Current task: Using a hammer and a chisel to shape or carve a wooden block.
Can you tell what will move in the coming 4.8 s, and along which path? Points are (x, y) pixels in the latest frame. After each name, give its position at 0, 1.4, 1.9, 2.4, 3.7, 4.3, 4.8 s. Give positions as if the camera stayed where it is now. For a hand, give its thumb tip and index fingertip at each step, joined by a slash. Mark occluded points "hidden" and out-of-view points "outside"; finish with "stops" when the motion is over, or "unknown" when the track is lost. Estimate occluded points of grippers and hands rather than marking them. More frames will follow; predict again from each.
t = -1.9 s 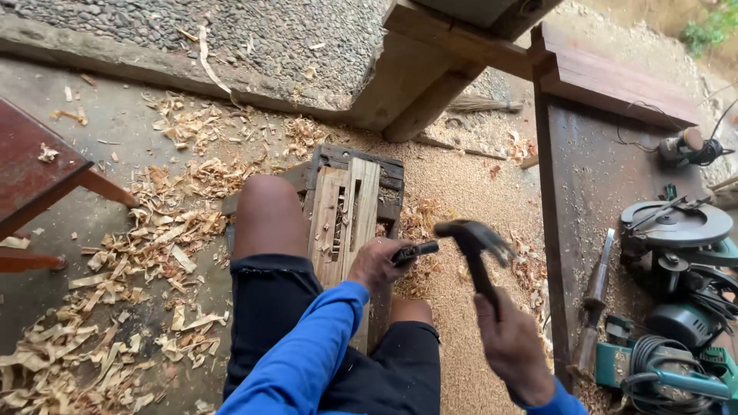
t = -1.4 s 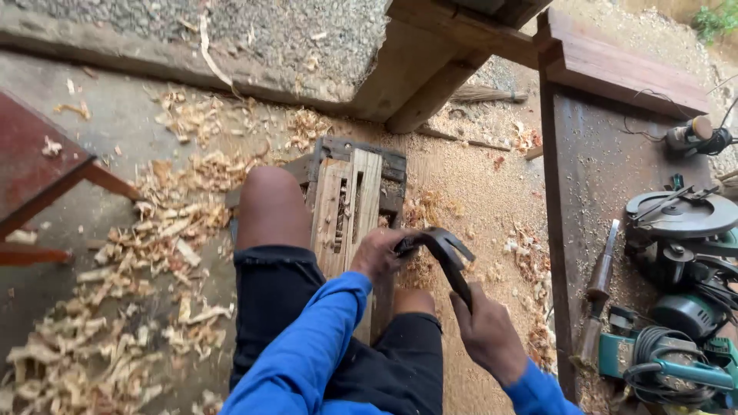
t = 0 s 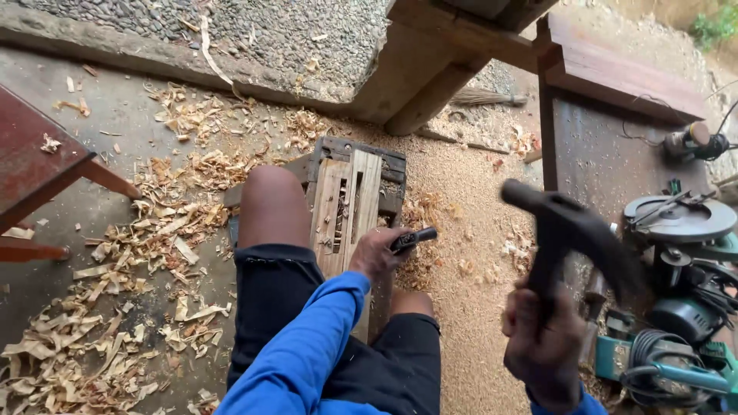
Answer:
claw hammer with brown wooden handle: (549, 263) (502, 290) (450, 277) (462, 248) (481, 190) (501, 290) (488, 305)
claw hammer with black handle: (404, 242) (371, 183) (354, 203) (403, 131) (398, 130) (440, 253) (434, 269)
left hand: (411, 248)/(410, 232) (420, 185)/(420, 186) (395, 207)/(394, 206) (427, 157)/(427, 157) (415, 143)/(426, 143) (446, 261)/(451, 241) (443, 279)/(448, 259)
right hand: (526, 293)/(520, 286) (491, 309)/(483, 314) (445, 288)/(436, 289) (456, 256)/(449, 250) (476, 196)/(475, 196) (497, 299)/(485, 294) (482, 316)/(489, 310)

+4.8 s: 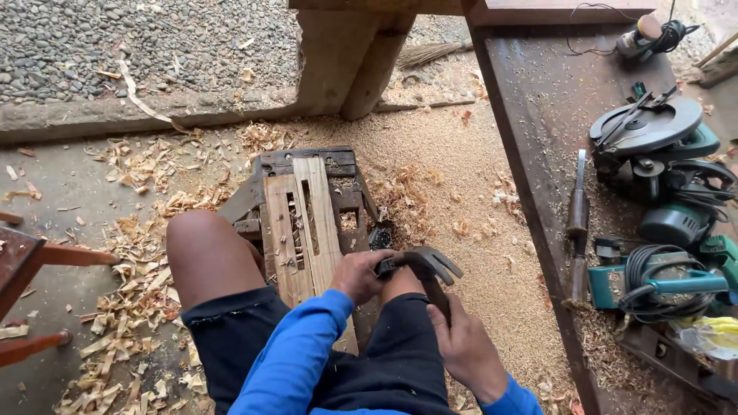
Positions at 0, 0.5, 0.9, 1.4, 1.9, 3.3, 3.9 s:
claw hammer with brown wooden handle: (436, 294) (439, 295) (532, 291) (483, 296) (486, 274) (378, 163) (429, 218)
claw hammer with black handle: (385, 267) (384, 267) (392, 261) (391, 236) (386, 209) (351, 192) (366, 227)
left hand: (396, 275)/(397, 253) (395, 270)/(397, 253) (396, 268)/(399, 251) (399, 241)/(392, 215) (365, 205)/(366, 196) (363, 184)/(353, 187) (380, 216)/(375, 216)
right hand: (430, 308)/(439, 297) (448, 302)/(451, 284) (501, 295)/(505, 283) (472, 309)/(467, 306) (475, 284)/(468, 285) (376, 170)/(379, 165) (422, 226)/(422, 226)

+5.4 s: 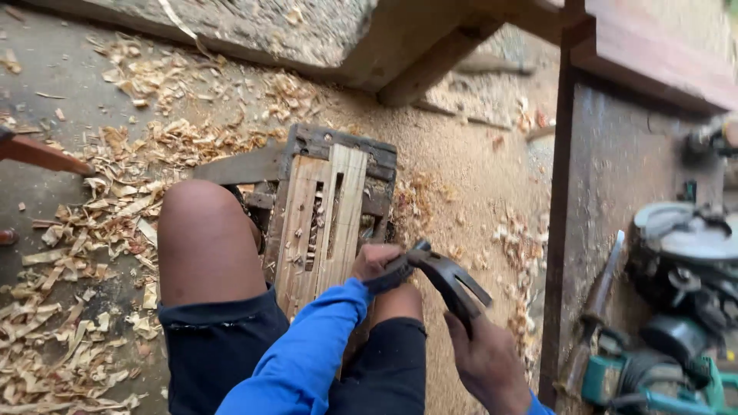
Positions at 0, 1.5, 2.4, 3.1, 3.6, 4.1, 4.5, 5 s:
claw hammer with brown wooden handle: (459, 304) (468, 300) (444, 303) (488, 342) (522, 411) outside outside outside
claw hammer with black handle: (390, 274) (389, 270) (387, 265) (381, 262) (423, 310) (453, 376) (424, 367) (620, 335)
left hand: (406, 259)/(399, 259) (407, 261)/(400, 256) (409, 264)/(399, 256) (402, 254)/(397, 253) (430, 276)/(441, 269) (463, 372)/(463, 341) (371, 279)/(368, 238) (323, 269)/(331, 239)
right hand: (448, 314)/(458, 312) (460, 305)/(461, 291) (439, 311)/(438, 301) (477, 353)/(475, 348) unknown

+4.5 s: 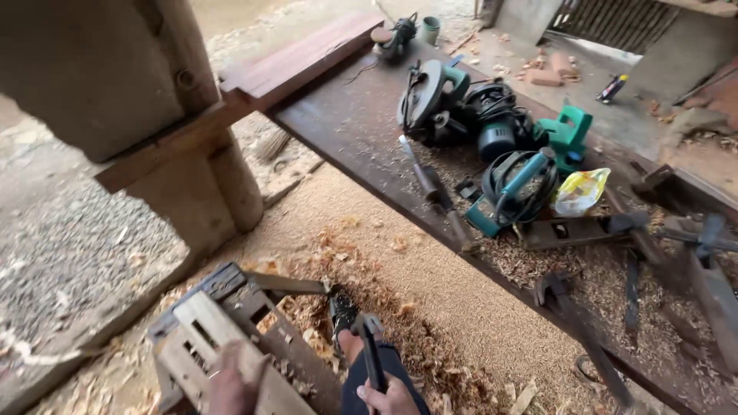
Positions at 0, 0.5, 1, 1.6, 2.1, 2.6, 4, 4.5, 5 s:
claw hammer with black handle: (374, 363) (427, 205) (434, 167) (339, 407) (282, 347) (264, 331) (109, 201) (150, 248) (69, 199)
narrow chisel with wooden handle: (422, 173) (422, 173) (422, 173) (303, 384) (240, 327) (197, 309) (238, 295) (318, 364) (233, 292)
left hand: (270, 362)/(239, 343) (240, 396)/(221, 373) (168, 395)/(147, 388) (290, 413)/(303, 405) (185, 356)/(163, 345) (113, 294)/(110, 298) (157, 294)/(152, 297) (180, 358)/(168, 337) (136, 284)/(141, 292)
right hand: (361, 390)/(369, 391) (414, 210)/(424, 212) (439, 197)/(442, 174) outside/(332, 391) (281, 333)/(269, 321) (252, 347)/(254, 323) (94, 224)/(107, 216) (128, 266)/(145, 258) (43, 195)/(52, 200)

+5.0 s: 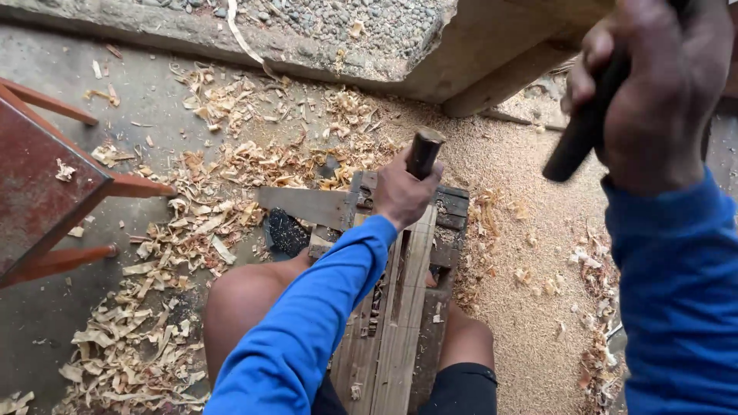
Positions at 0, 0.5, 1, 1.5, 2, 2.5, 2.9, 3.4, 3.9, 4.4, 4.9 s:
claw hammer with black handle: (611, 75) (584, 49) (545, 34) (464, 162) (542, 227) (563, 197) (605, 73) (548, 54) (511, 85) (531, 231) (461, 194)
narrow chisel with wooden handle: (415, 175) (416, 184) (414, 183) (418, 184) (454, 279) (413, 190) (404, 196) (406, 202) (410, 198) (422, 280) (405, 207)
left hand: (441, 166)/(427, 168) (436, 172)/(426, 176) (432, 179)/(420, 182) (437, 189)/(425, 179) (473, 294)/(478, 268) (437, 197)/(425, 183) (425, 194)/(416, 199) (434, 197)/(419, 201) (434, 199)/(421, 204) (430, 289)/(438, 272) (428, 204)/(416, 209)
right hand: (606, 32)/(586, 40) (515, 73)/(525, 71) (503, 71)/(502, 72) (457, 162)/(456, 153) (512, 231)/(523, 225) (520, 196)/(532, 195) (575, 46)/(562, 72) (497, 79)/(498, 84) (496, 109)/(493, 96) (495, 235)/(505, 228) (465, 170)/(458, 156)

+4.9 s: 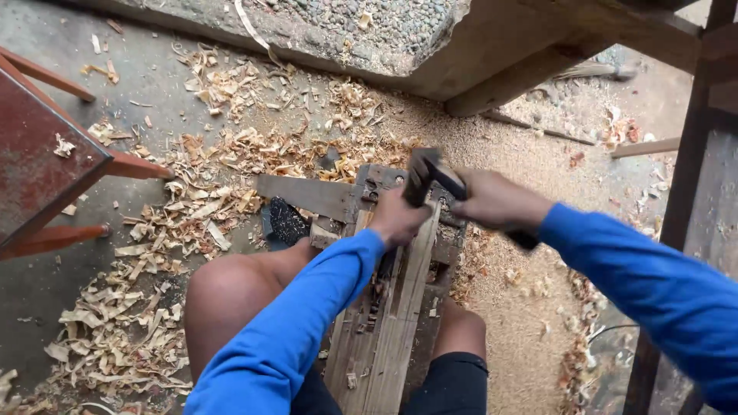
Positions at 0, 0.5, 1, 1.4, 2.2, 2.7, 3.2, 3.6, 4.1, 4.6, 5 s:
claw hammer with black handle: (467, 196) (473, 197) (483, 211) (539, 260) (571, 82) (488, 151) (537, 306) (511, 399) (481, 403) (487, 412) outside
narrow chisel with wooden handle: (409, 205) (415, 209) (416, 220) (406, 223) (411, 223) (412, 213) (405, 301) (400, 332) (343, 266) (409, 342) (417, 370)
left hand: (433, 204)/(420, 208) (435, 211)/(423, 207) (437, 235)/(428, 233) (438, 232)/(434, 217) (432, 223)/(424, 225) (429, 224)/(419, 220) (423, 332)/(429, 318) (448, 387)/(450, 341) (400, 279)/(395, 266) (459, 347)/(435, 320) (463, 378)/(438, 371)
right hand: (473, 173)/(467, 159) (474, 186)/(476, 179) (465, 223)/(468, 217) (509, 265)/(514, 257) (522, 115)/(525, 115) (474, 182)/(472, 179) (507, 320)/(516, 312) (485, 396)/(493, 395) (459, 401)/(467, 404) (468, 410)/outside (465, 414)/outside

